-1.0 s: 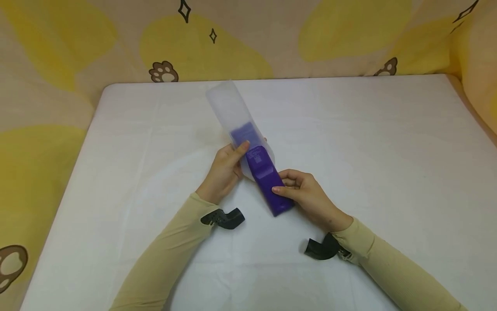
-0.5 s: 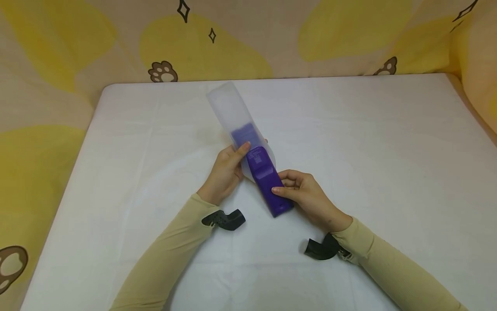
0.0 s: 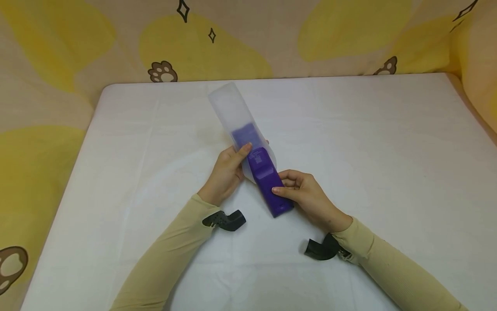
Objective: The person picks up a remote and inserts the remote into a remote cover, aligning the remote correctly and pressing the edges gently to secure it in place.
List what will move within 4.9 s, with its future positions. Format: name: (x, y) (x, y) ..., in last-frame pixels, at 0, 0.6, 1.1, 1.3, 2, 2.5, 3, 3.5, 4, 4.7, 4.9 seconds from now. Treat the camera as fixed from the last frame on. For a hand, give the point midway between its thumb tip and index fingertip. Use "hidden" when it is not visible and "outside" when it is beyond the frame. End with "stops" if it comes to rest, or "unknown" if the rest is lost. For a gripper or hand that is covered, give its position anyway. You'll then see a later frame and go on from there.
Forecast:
purple-backed remote control: (262, 168) (262, 168) (256, 164) (257, 165) (259, 165) (259, 164) (260, 164) (251, 159) stops
left hand: (252, 142) (252, 142) (245, 138) (246, 138) (251, 143) (252, 143) (253, 144) (242, 137) (242, 137) (248, 142) (248, 142)

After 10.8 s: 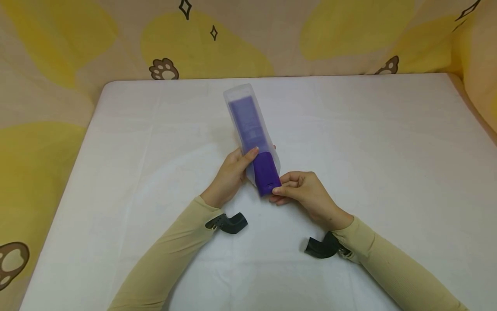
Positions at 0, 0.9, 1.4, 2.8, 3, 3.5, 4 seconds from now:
left hand: (259, 147) (262, 149) (263, 150) (264, 151) (263, 149) (265, 155) (264, 158)
right hand: (271, 189) (271, 188) (271, 188) (272, 187) (272, 186) (275, 177) (280, 176)

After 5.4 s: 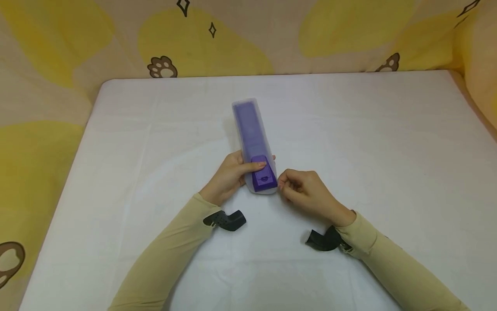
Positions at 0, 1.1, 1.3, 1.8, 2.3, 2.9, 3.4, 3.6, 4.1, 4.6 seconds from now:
purple-backed remote control: (256, 147) (271, 153) (272, 153) (292, 138) (297, 140) (303, 139) (299, 142) (298, 143) (297, 142) (302, 138)
translucent remote cover: (256, 147) (271, 154) (272, 154) (291, 139) (297, 141) (301, 140) (298, 145) (296, 147) (295, 145) (299, 140)
left hand: (262, 157) (274, 169) (275, 168) (279, 182) (281, 185) (282, 189) (275, 189) (269, 193) (270, 197) (277, 192)
right hand: (280, 188) (276, 177) (277, 174) (290, 163) (288, 159) (294, 154) stops

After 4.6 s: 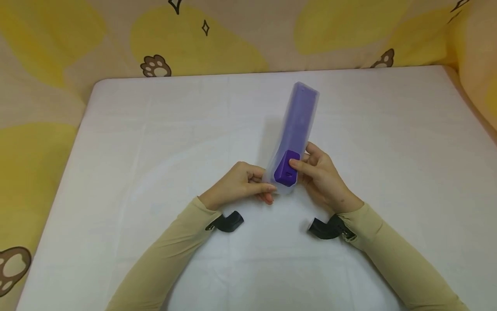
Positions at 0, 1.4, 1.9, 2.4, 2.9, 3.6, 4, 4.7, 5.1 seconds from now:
purple-backed remote control: (297, 136) (275, 146) (279, 151) (280, 152) (274, 161) (275, 159) (273, 163) (263, 160) (257, 157)
translucent remote cover: (294, 139) (275, 147) (279, 151) (280, 151) (274, 161) (275, 157) (273, 162) (263, 160) (257, 156)
left hand: (273, 191) (265, 155) (266, 158) (267, 159) (264, 155) (259, 154) (261, 156) (263, 156) (256, 147)
right hand: (286, 151) (277, 162) (278, 159) (279, 159) (276, 166) (278, 164) (278, 165) (273, 172) (271, 175)

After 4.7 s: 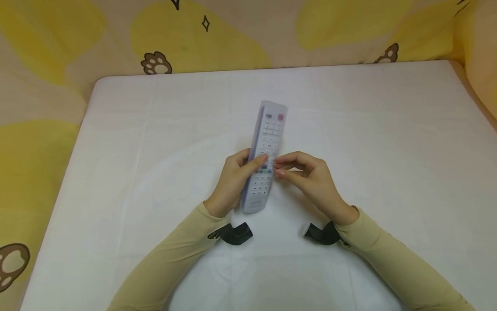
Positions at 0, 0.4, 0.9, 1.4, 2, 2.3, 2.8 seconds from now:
purple-backed remote control: (264, 157) (259, 154) (262, 156) (267, 151) (270, 147) stops
translucent remote cover: (264, 157) (259, 153) (262, 155) (267, 151) (270, 147) stops
left hand: (264, 153) (257, 144) (258, 148) (263, 155) (262, 163) stops
right hand: (275, 169) (272, 172) (275, 171) (279, 166) (281, 164) stops

